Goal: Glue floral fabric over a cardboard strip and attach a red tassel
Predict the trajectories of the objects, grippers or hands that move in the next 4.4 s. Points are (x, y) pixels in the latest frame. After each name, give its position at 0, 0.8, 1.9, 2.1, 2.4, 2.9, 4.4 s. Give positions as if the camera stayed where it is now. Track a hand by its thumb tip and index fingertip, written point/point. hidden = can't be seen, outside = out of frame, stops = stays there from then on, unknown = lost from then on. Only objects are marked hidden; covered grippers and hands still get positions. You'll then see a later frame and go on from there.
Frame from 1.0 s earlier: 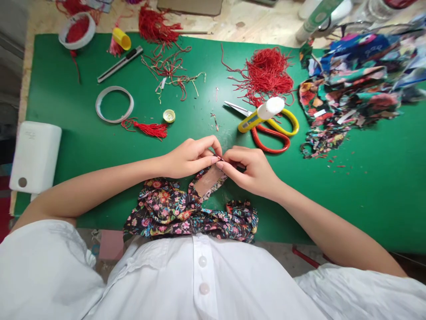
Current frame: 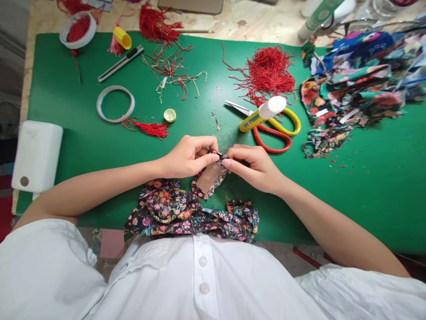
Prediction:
cardboard strip wrapped in floral fabric: (210, 178) (224, 179) (241, 155) (243, 155) (249, 162) (249, 164) (246, 156)
left hand: (223, 160)/(212, 159) (229, 164)/(213, 171) (224, 165)/(197, 179) (225, 163)/(199, 180) (227, 171)/(200, 185) (219, 180)/(204, 185) (222, 164)/(208, 178)
right hand: (220, 161)/(226, 171) (228, 155)/(236, 167) (243, 165)/(248, 170) (234, 176)/(239, 175) (224, 171)/(233, 185) (232, 180)/(241, 191) (219, 175)/(214, 180)

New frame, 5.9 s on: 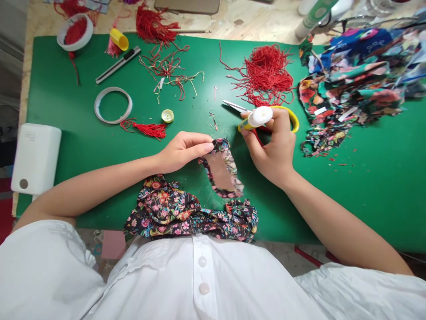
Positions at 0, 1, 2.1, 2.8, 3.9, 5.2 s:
cardboard strip wrapped in floral fabric: (221, 169) (216, 164) (214, 166) (214, 167) (215, 165) (198, 172)
yellow glue stick: (255, 119) (234, 136) (233, 137) (232, 142) (256, 121) (250, 120)
left hand: (215, 147)/(214, 156) (224, 148)/(226, 142) (222, 149)/(226, 140) (220, 151)/(225, 142) (221, 146)/(224, 143) (224, 156)/(220, 157)
right hand: (242, 129)/(250, 116) (215, 144)/(216, 138) (213, 146)/(213, 142) (213, 149)/(214, 146) (256, 128)/(254, 111) (221, 168)/(216, 167)

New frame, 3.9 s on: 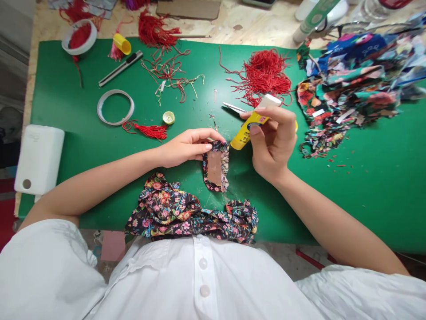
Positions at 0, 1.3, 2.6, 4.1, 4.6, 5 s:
cardboard strip wrapped in floral fabric: (215, 166) (198, 172) (196, 174) (204, 159) (198, 152) (195, 152)
left hand: (221, 148)/(224, 144) (224, 157)/(220, 158) (223, 164)/(216, 166) (221, 173)/(215, 170) (222, 170)/(199, 175) (217, 171)/(199, 178)
right hand: (255, 129)/(253, 113) (221, 169)/(216, 168) (215, 161)/(226, 164) (235, 149)/(234, 167) (220, 162)/(231, 176) (217, 175)/(217, 183)

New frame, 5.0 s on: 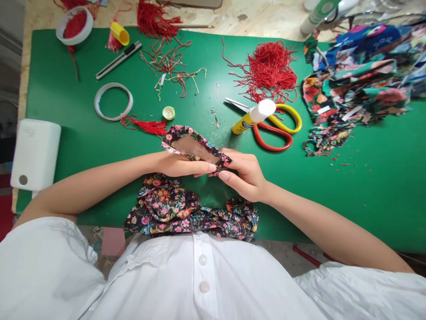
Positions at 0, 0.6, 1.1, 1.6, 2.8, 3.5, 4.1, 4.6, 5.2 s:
cardboard strip wrapped in floral fabric: (196, 149) (202, 142) (208, 141) (218, 132) (225, 138) (225, 154) (224, 154) stops
yellow glue stick: (253, 117) (253, 117) (253, 117) (253, 117) (308, 114) (260, 137) (251, 143) (247, 144) (241, 150)
left hand: (218, 168)/(199, 176) (224, 167)/(201, 172) (221, 171)/(190, 177) (222, 168)/(200, 177) (207, 150)/(193, 160) (203, 149)/(204, 143) (207, 144)/(203, 145) (207, 142)/(201, 143) (207, 144)/(204, 146)
right hand: (218, 173)/(218, 181) (217, 165)/(226, 172) (217, 170)/(225, 180) (221, 165)/(221, 175) (288, 127)/(298, 119) (251, 150)/(252, 124) (243, 152)/(248, 131) (240, 153)/(242, 136) (237, 156)/(244, 144)

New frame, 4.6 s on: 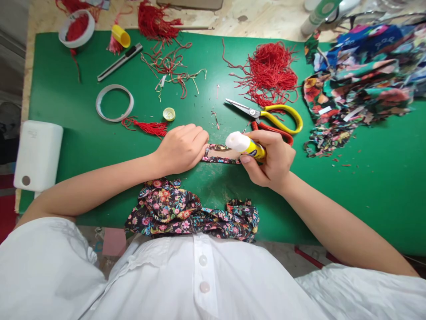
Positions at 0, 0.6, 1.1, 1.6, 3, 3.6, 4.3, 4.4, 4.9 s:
cardboard strip wrapped in floral fabric: (224, 155) (222, 157) (221, 159) (213, 159) (212, 161) (208, 159) (227, 156) (228, 155) (229, 159)
yellow glue stick: (246, 146) (241, 151) (239, 156) (230, 144) (216, 140) (216, 139) (266, 115) (262, 110) (254, 117)
left hand: (208, 143)/(201, 144) (207, 145)/(204, 147) (208, 145)/(204, 146) (206, 148)/(203, 148) (209, 159)/(206, 147) (208, 159)/(207, 147) (210, 163)/(204, 149) stops
right hand: (240, 154)/(242, 138) (237, 157)/(244, 145) (226, 157)/(232, 153) (213, 150)/(224, 150) (206, 147)/(216, 154) (206, 148)/(214, 153) (300, 110)/(264, 111) (292, 103)/(266, 106) (235, 130)/(256, 110)

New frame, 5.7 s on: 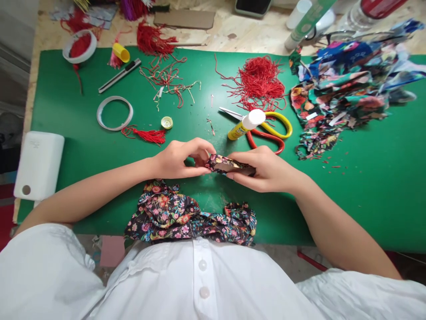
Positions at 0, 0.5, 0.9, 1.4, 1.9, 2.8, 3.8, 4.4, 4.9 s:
cardboard strip wrapped in floral fabric: (231, 166) (221, 176) (219, 175) (215, 189) (216, 187) (234, 168) (217, 168) (212, 162) (209, 167)
left hand: (209, 172)/(213, 156) (214, 170)/(215, 154) (214, 175)/(214, 157) (214, 174)/(215, 161) (214, 171)/(208, 164) (213, 154)/(206, 142) (213, 184)/(202, 192) (216, 175)/(198, 186) (215, 186)/(200, 195)
right hand: (227, 173)/(234, 175) (219, 164)/(220, 161) (221, 161)/(220, 168) (222, 157)/(224, 171) (214, 162)/(228, 175) (217, 169)/(220, 167) (221, 180)/(235, 192) (219, 174)/(222, 187) (216, 182)/(221, 192)

